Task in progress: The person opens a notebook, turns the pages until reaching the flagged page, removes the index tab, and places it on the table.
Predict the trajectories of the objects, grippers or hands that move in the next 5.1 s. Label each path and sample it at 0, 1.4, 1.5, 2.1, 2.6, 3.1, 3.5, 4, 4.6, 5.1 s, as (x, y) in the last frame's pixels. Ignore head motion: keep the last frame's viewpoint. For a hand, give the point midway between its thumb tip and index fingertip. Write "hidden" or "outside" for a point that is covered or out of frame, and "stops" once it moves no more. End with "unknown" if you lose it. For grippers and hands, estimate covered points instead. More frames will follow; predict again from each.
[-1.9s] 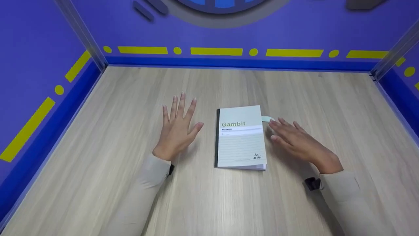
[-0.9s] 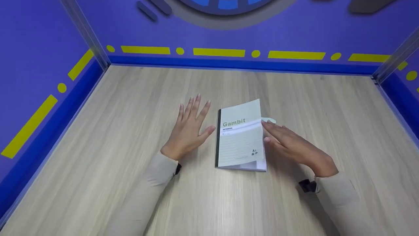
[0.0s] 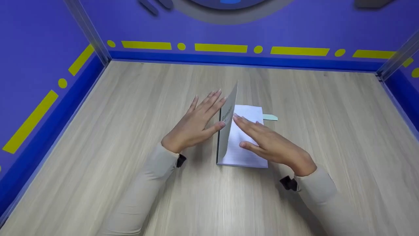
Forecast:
Gambit notebook with lined pages: (240, 135) (234, 133) (233, 133) (225, 132) (223, 133) (227, 134) stops
left hand: (227, 113) (210, 117) (207, 117) (198, 125) (195, 139) (197, 142) (199, 139) (200, 140) unknown
right hand: (240, 134) (255, 145) (256, 147) (259, 149) unknown

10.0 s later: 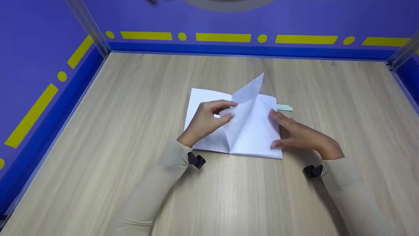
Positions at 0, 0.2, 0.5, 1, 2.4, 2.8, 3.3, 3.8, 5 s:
left hand: (237, 113) (234, 113) (229, 113) (220, 110) (207, 127) (204, 134) unknown

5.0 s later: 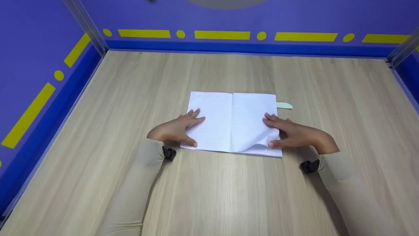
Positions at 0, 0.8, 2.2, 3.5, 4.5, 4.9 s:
left hand: (203, 133) (227, 131) (265, 146) (258, 124) (243, 110) (235, 109)
right hand: (269, 134) (269, 134) (268, 134) (277, 123) unknown

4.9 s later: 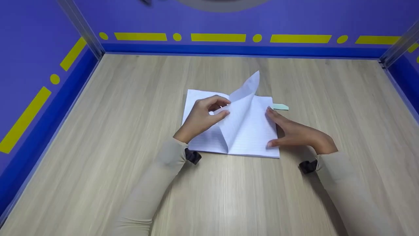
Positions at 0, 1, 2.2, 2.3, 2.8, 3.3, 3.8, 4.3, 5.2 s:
left hand: (232, 111) (219, 111) (203, 135) (202, 135) unknown

